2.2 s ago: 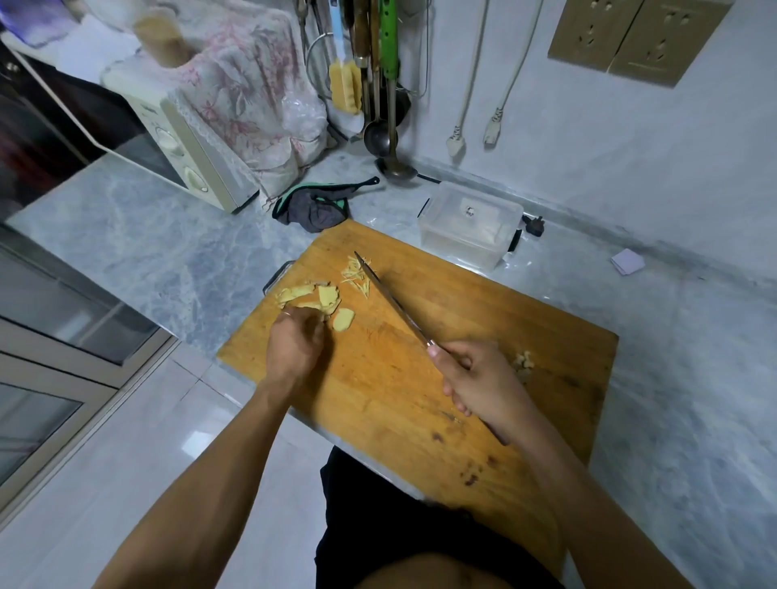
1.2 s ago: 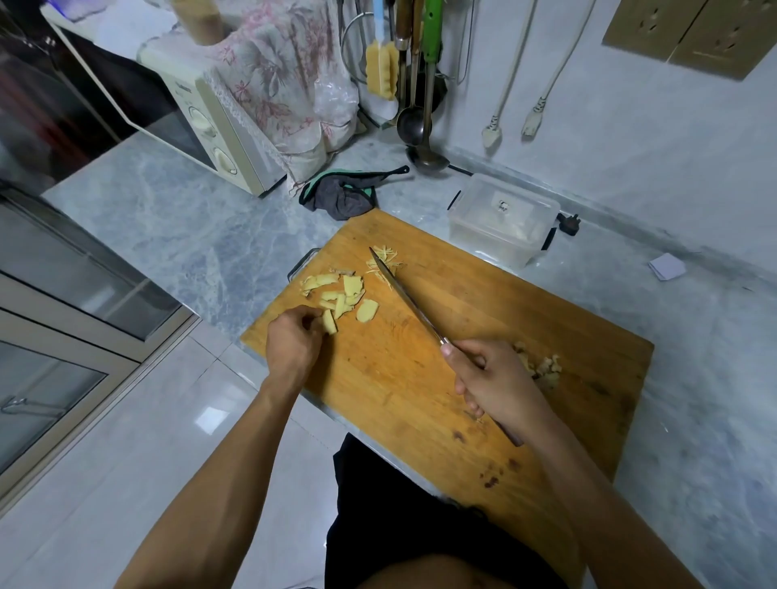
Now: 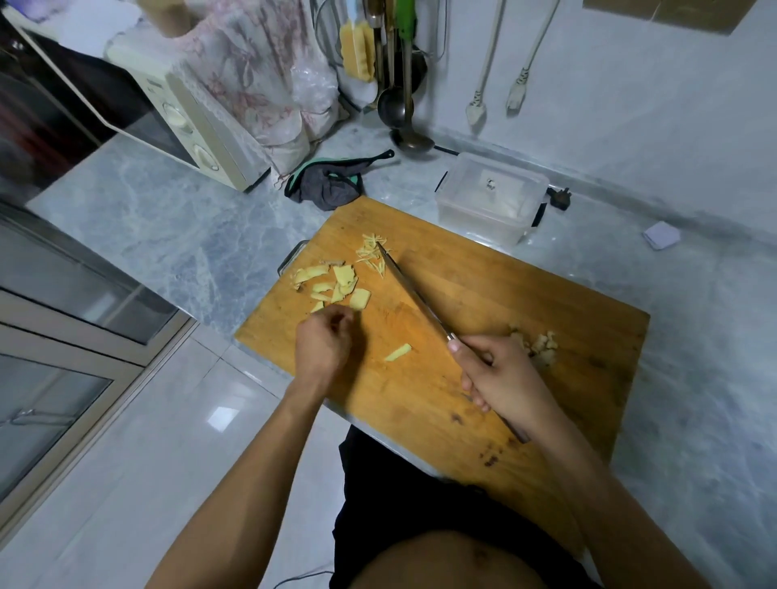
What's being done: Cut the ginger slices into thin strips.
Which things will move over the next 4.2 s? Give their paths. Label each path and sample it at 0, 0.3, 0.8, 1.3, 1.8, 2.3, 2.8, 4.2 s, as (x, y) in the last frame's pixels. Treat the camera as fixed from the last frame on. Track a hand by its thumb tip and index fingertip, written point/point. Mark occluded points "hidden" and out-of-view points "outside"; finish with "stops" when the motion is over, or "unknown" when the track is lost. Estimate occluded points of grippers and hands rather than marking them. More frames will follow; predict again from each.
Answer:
kitchen cleaver: (433, 319) (428, 314) (431, 311) (451, 328) (448, 356) (437, 378) (443, 380) (418, 379)
narrow ginger slice: (398, 352) (398, 352) (398, 352) (398, 352) (404, 366) (408, 364) (414, 365) hidden
small ginger slice: (321, 295) (328, 293) (342, 290) (405, 348) (400, 362) (403, 361) hidden hidden
left hand: (343, 318)/(355, 313) (311, 306)/(326, 284) (341, 300)/(346, 300) (402, 353)/(402, 349) (393, 360)/(394, 371) (404, 365)/(401, 370) (407, 381)/(412, 365) (404, 391)/(411, 382)
right hand: (451, 339)/(441, 345) (447, 335)/(437, 339) (450, 333)/(440, 335) (467, 351)/(456, 356) (472, 377)/(460, 388) (468, 398)/(472, 424) (467, 396)/(499, 430) (445, 405)/(438, 399)

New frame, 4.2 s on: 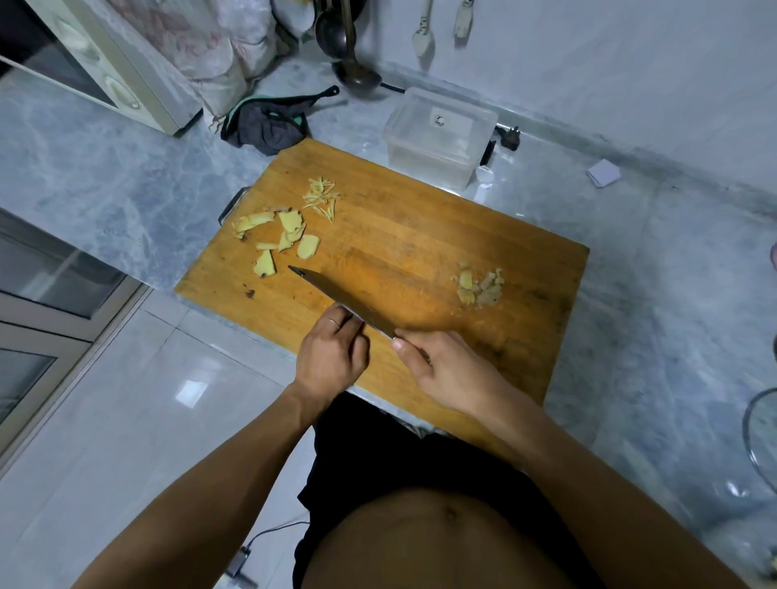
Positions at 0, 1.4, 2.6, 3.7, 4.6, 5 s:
right hand: (393, 338)/(389, 336) (394, 336)/(407, 356) (385, 339)/(383, 328) (385, 341)/(379, 360) (385, 340)/(391, 367) (384, 342)/(374, 355)

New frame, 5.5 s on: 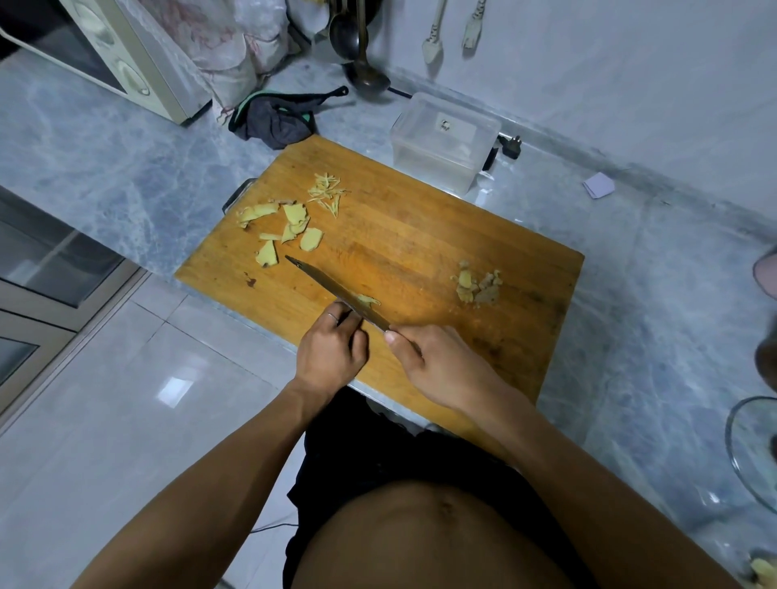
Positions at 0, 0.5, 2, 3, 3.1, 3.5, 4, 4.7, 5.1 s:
right hand: (388, 332)/(411, 359) (377, 337)/(375, 326) (382, 336)/(379, 332) (380, 338)/(378, 327) (382, 336)/(380, 331) (387, 340)/(384, 335) (384, 338)/(382, 332) (379, 337)/(377, 325) (387, 341)/(385, 341)

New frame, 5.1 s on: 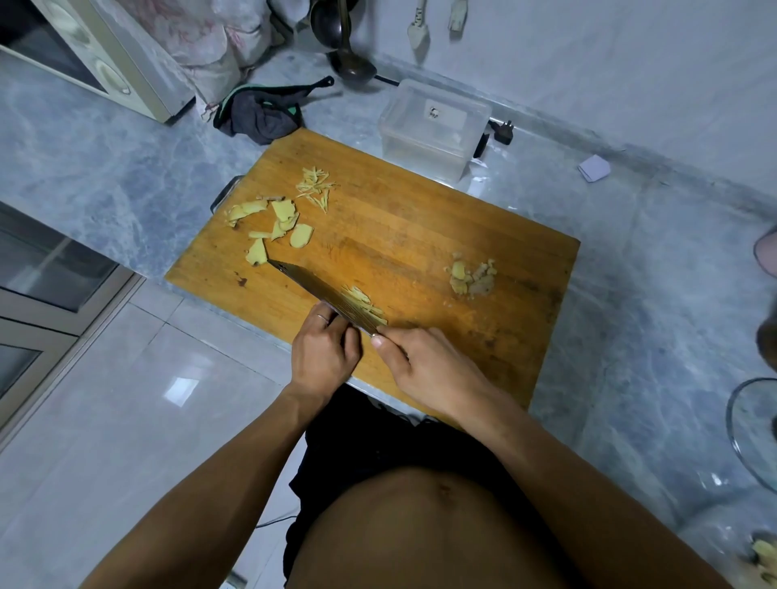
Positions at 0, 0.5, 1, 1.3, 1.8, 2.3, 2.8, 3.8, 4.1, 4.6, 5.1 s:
kitchen cleaver: (346, 310) (339, 306) (349, 308) (346, 308) (349, 314) (338, 310) (386, 294) (386, 332) (393, 329) (397, 339) (398, 335)
left hand: (346, 326)/(350, 328) (347, 331)/(345, 336) (349, 329)/(354, 320) (346, 330)/(350, 324) (344, 334)/(349, 325) (344, 336)/(348, 332) (319, 303)/(326, 292) (370, 287)/(372, 290) (376, 303)/(379, 288) (353, 258)/(354, 259) (366, 295)/(370, 299)
right hand: (378, 337)/(378, 337) (369, 334)/(369, 325) (378, 333)/(404, 361) (375, 332)/(389, 358) (379, 336)/(393, 359) (367, 337)/(366, 338) (414, 307)/(435, 344) (422, 381)/(428, 334) (424, 375)/(433, 336) (427, 373)/(428, 331) (429, 373)/(439, 339)

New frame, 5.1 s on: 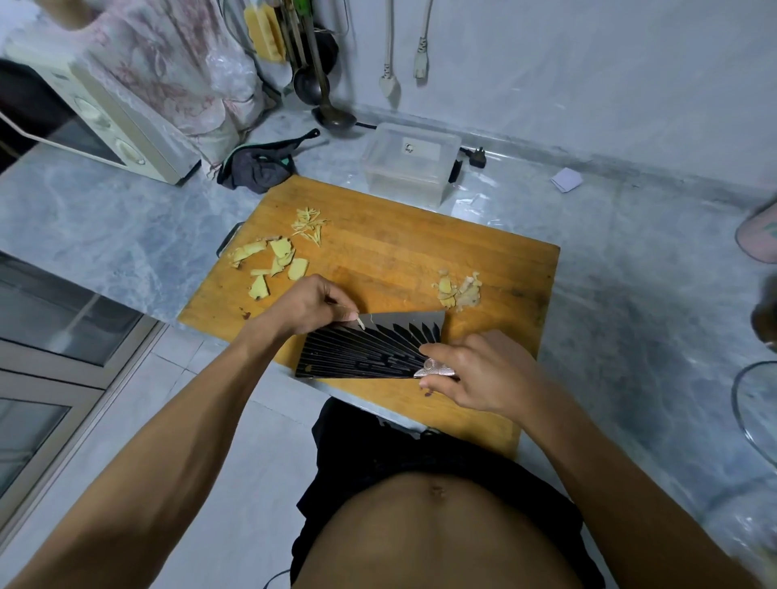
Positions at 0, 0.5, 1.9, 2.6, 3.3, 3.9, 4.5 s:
kitchen cleaver: (387, 349) (399, 333) (404, 279) (400, 294) (412, 293) (410, 276) (386, 211)
bunch of thin ginger strips: (357, 319) hidden (353, 319) hidden hidden (350, 293) (313, 200)
left hand: (357, 316)/(361, 318) (319, 269)/(322, 275) (350, 326)/(351, 324) (342, 333)/(349, 306) (364, 320)/(365, 321) (346, 296)/(348, 296) (315, 203)/(313, 206)
right hand: (419, 381)/(427, 349) (431, 364)/(434, 330) (425, 303)/(417, 311) (419, 317)/(414, 322) (431, 318)/(423, 322) (430, 295)/(423, 306) (404, 223)/(402, 244)

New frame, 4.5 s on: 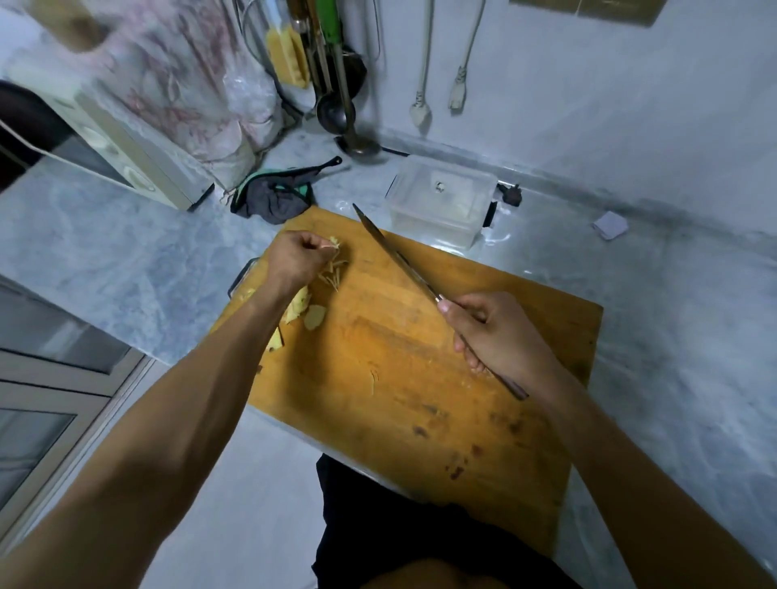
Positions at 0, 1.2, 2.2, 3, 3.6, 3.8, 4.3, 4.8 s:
kitchen cleaver: (420, 281) (416, 287) (422, 306) (432, 357) (414, 305) (409, 294) (394, 311) (366, 310)
bunch of thin ginger strips: (334, 245) (335, 264) stops
left hand: (336, 249)/(335, 253) (325, 248)/(333, 245) (324, 282)/(338, 274) (372, 379)/(376, 381) (320, 271)/(327, 275) (316, 265)/(322, 267) (287, 317)/(297, 317) (270, 321)/(280, 313)
right hand: (440, 297)/(435, 317) (433, 303)/(428, 315) (441, 325)/(436, 340) (453, 377)/(452, 402) (435, 322)/(442, 355) (429, 310)/(433, 341) (412, 327)/(407, 343) (372, 342)/(388, 361)

